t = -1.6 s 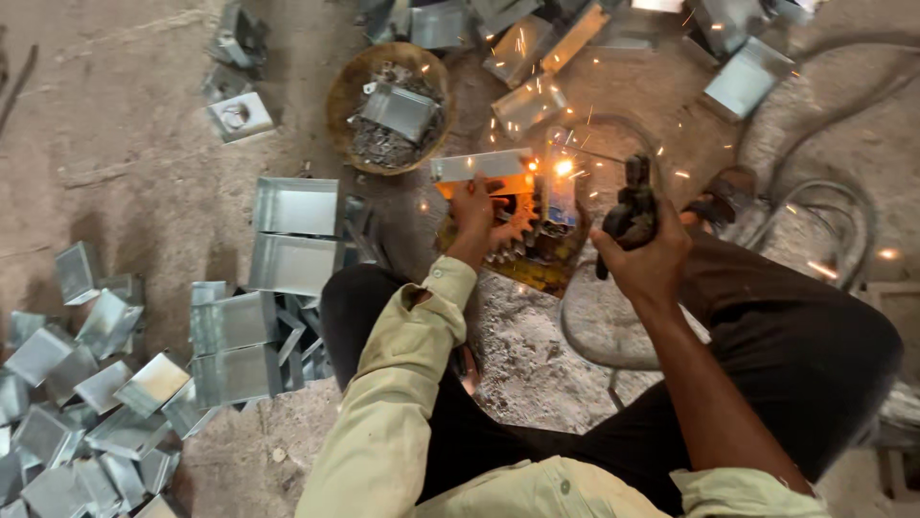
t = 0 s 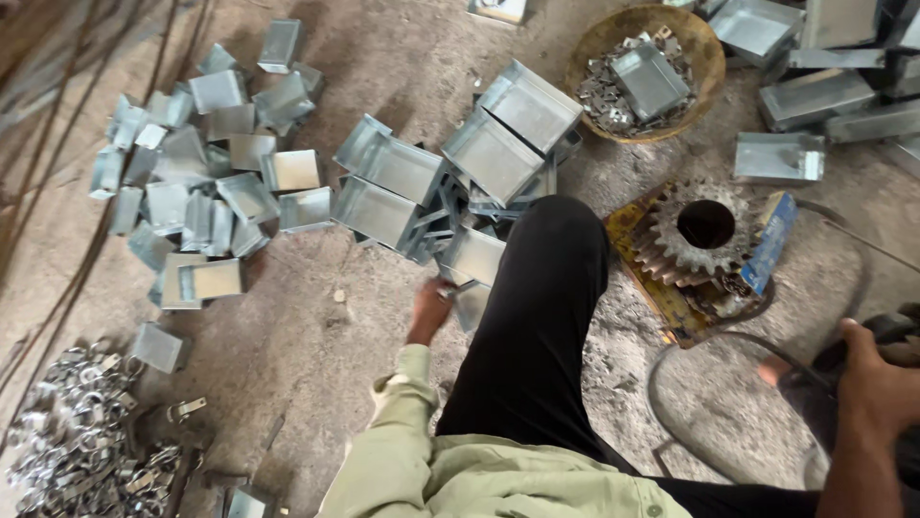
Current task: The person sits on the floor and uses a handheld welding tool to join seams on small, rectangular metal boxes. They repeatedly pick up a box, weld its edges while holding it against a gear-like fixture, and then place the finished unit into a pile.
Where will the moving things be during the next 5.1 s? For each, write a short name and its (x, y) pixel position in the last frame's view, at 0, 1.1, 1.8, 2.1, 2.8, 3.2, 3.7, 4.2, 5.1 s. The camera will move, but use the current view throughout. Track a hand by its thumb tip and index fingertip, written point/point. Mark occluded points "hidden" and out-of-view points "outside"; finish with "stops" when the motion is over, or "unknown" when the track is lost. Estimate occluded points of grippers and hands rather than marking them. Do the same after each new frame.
black welding electrode holder with rod: (880, 340) (885, 349) (882, 361) (855, 356) (857, 355) (846, 354) (860, 352) (884, 359) (859, 357)
small rectangular metal box: (469, 304) (563, 158) (743, 228) (767, 242) (757, 235) (757, 235) (757, 235) (757, 235) (727, 212)
left hand: (441, 286)/(451, 279) (565, 176)/(541, 138) (718, 247)/(754, 213) (731, 214)/(756, 161) (742, 148)/(750, 118) (736, 151)/(747, 117) (732, 153)/(744, 117) (738, 170)/(749, 137) (708, 203)/(703, 199)
right hand: (851, 328)/(885, 344) (835, 340)/(910, 343) (831, 358)/(917, 358) (808, 355)/(893, 344) (804, 354)/(887, 344) (799, 353)/(880, 338) (809, 360)/(864, 343) (825, 353)/(912, 352) (809, 358)/(893, 349)

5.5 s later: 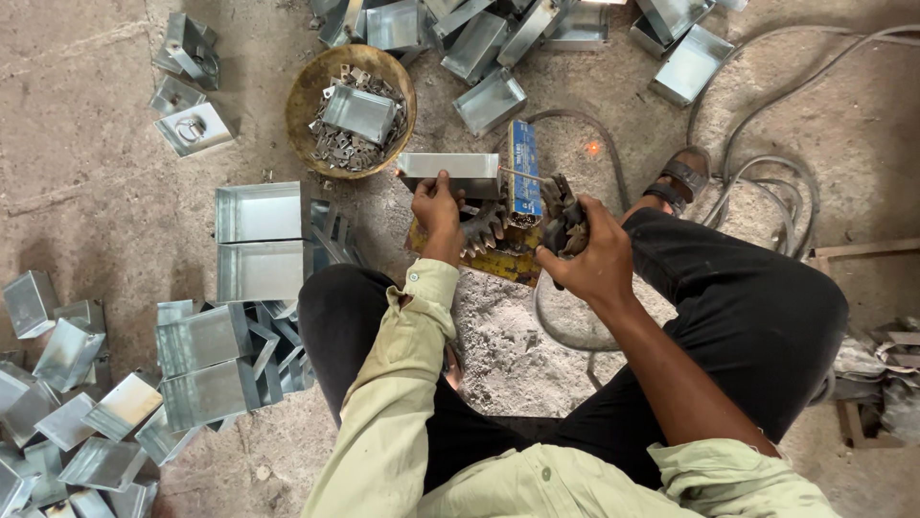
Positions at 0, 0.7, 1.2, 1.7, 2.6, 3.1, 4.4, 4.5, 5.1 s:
black welding electrode holder with rod: (565, 223) (569, 215) (568, 216) (575, 214) (597, 210) (579, 217) (559, 216) stops
small rectangular metal box: (448, 173) (446, 168) (449, 169) (451, 167) (466, 160) (461, 188) stops
left hand: (443, 171)/(442, 178) (433, 175)/(438, 182) (414, 183)/(435, 184) (414, 181)/(437, 183) (472, 197)/(475, 185) (463, 176)/(467, 165) (423, 179)/(412, 154) stops
right hand: (542, 248)/(575, 198) (546, 241)/(570, 206) (546, 242)/(569, 202) (552, 240)/(570, 204) (569, 230)/(606, 193) (554, 241)/(588, 196) (536, 240)/(571, 191) stops

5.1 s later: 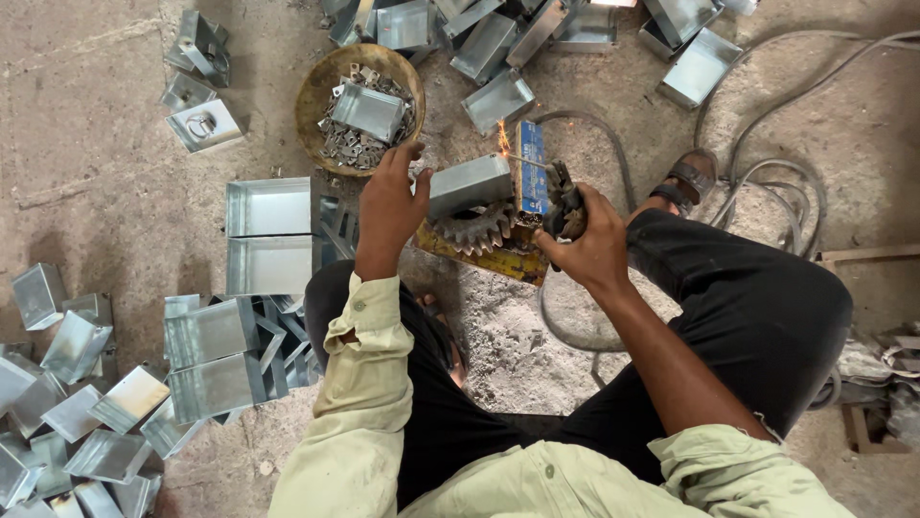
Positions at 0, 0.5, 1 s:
black welding electrode holder with rod: (563, 207) (596, 226) (559, 225)
left hand: (428, 170)/(420, 145) (452, 197)/(446, 173) (457, 209)/(449, 187)
right hand: (541, 232)/(576, 184) (598, 195)/(588, 207) (543, 235)/(564, 189)

